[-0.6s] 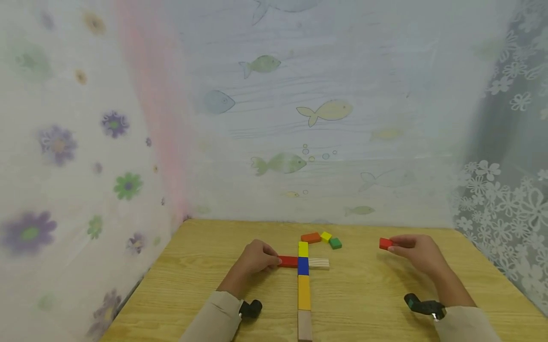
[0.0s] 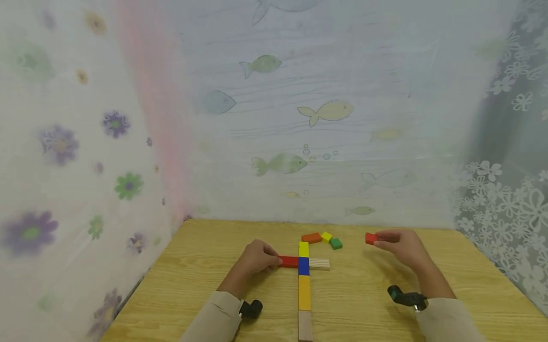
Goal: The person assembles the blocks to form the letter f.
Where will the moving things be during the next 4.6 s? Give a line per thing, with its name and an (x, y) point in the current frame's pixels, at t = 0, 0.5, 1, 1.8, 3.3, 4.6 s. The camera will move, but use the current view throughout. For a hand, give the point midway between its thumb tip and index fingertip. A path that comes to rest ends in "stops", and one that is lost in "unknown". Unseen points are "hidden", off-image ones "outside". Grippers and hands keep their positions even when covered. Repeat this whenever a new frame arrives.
small red block: (371, 238) (361, 236) (351, 241) (344, 251) stops
right hand: (371, 239) (362, 236) (351, 242) (343, 250) stops

